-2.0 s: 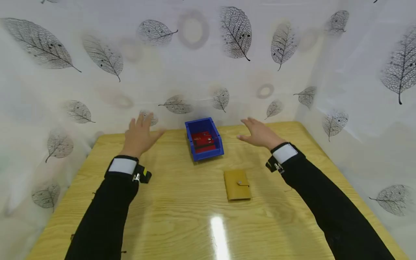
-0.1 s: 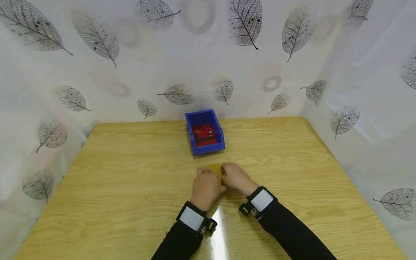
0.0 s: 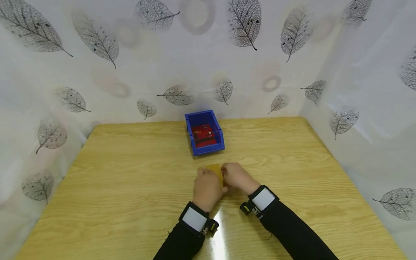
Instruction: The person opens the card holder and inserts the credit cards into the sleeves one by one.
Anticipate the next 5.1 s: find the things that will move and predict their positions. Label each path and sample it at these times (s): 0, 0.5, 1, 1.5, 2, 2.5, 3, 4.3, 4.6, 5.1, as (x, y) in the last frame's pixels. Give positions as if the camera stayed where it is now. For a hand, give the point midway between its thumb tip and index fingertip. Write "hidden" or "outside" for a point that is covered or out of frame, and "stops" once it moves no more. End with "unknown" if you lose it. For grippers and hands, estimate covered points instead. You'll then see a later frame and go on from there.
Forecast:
yellow card holder with clear sleeves: (214, 176) (213, 180) (200, 179) stops
left hand: (218, 181) (208, 173) (187, 179) (203, 178) (213, 184) (212, 185) (210, 185) (212, 181) (193, 175) (209, 176)
right hand: (223, 174) (228, 180) stops

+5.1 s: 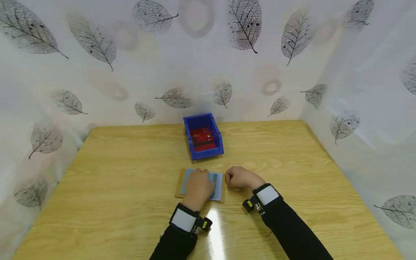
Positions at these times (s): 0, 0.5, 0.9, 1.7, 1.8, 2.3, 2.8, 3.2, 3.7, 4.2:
left hand: (208, 180) (217, 185) (206, 173) (191, 175) (201, 175) (216, 177) (188, 176) (185, 183) (188, 177) (192, 182)
right hand: (229, 185) (229, 185) (229, 185) (228, 185) (228, 185) (229, 185) (229, 185) (228, 185) (222, 172) (202, 141)

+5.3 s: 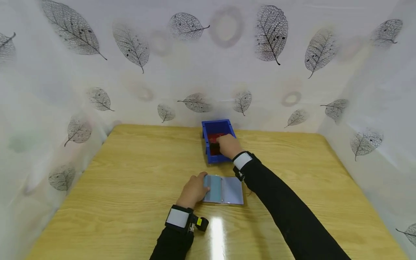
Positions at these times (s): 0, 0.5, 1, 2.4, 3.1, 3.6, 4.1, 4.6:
yellow card holder with clear sleeves: (222, 190) (223, 188) (225, 191) (228, 188) (225, 188) (225, 188) (228, 186) (233, 185)
red credit card with black stripe: (216, 148) (225, 144) (223, 169) (221, 186) (230, 188) (234, 188) (237, 185) (240, 184)
left hand: (208, 182) (208, 179) (216, 169) (215, 181) (225, 182) (228, 181) (219, 189) (223, 188)
right hand: (219, 145) (231, 141) (228, 167) (237, 189) (237, 189) (237, 188) (239, 184) (241, 179)

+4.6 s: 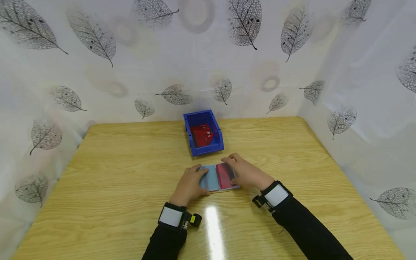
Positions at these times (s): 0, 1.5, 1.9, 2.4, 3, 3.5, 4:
red credit card with black stripe: (226, 176) (209, 179) (209, 181) (210, 179) (211, 178) (210, 177) hidden
red credit card with black stripe: hidden hidden hidden (197, 133) (220, 146) (227, 167) (227, 170)
right hand: (225, 171) (201, 137) (201, 137) (201, 137) (224, 147) (232, 170) (232, 173)

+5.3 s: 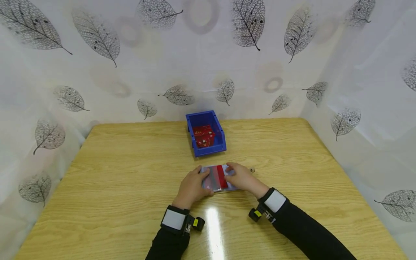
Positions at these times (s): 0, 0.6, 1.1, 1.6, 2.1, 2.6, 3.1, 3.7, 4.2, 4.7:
red credit card with black stripe: hidden hidden hidden hidden hidden hidden (202, 134) (223, 159) (218, 172) (217, 177)
left hand: (211, 182) (211, 182) (211, 182) (210, 183) (210, 183) (210, 183) (211, 183) (214, 164) (212, 170) (211, 171)
right hand: (225, 171) (218, 172) (214, 168) (199, 137) (199, 136) (201, 141) (206, 134) (226, 159) (228, 168) (233, 177)

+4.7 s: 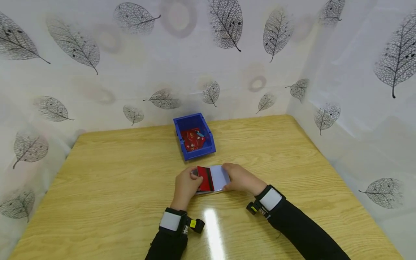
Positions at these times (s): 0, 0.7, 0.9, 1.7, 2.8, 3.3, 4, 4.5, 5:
yellow card holder with clear sleeves: (212, 179) (213, 179) (213, 179) (211, 179) (208, 177) (205, 176) (209, 176) (203, 180) (203, 180)
red credit card with black stripe: (205, 178) (207, 178) (209, 178) (220, 178) (216, 174) (199, 174) (201, 177) (199, 180) (199, 180)
left hand: (199, 173) (201, 173) (202, 173) (215, 180) (199, 179) (196, 176) (197, 180) stops
right hand: (222, 178) (222, 177) (222, 178) (222, 178) (213, 174) (196, 177) (189, 142) (188, 138) (188, 138)

